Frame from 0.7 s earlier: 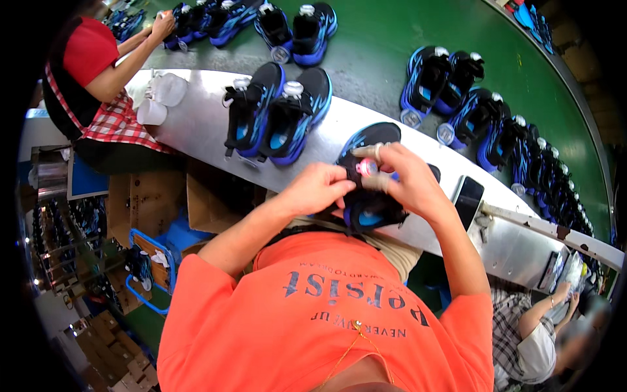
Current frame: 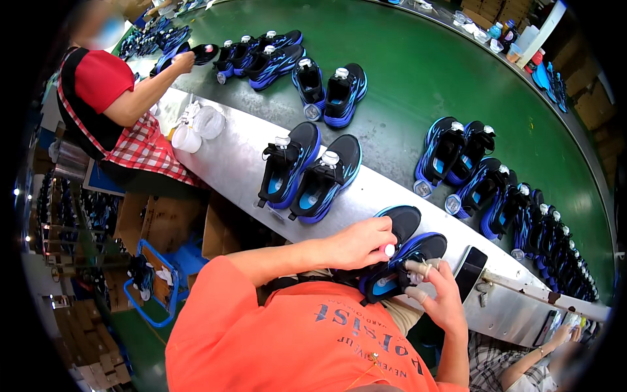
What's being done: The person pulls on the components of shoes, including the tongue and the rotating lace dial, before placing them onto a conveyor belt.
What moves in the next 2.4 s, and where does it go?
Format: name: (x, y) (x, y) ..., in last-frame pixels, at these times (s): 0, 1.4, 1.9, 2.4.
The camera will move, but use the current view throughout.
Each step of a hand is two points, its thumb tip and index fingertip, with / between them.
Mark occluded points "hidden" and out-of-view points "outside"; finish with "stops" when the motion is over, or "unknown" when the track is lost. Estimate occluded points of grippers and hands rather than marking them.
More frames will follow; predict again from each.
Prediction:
black and blue sneaker with lace dial: (404, 267) (420, 260) stops
left hand: (387, 264)/(393, 246) (401, 283)/(405, 287) (405, 281)/(409, 286) (408, 287)/(411, 292)
right hand: (409, 288)/(414, 267) (415, 279)/(421, 260) stops

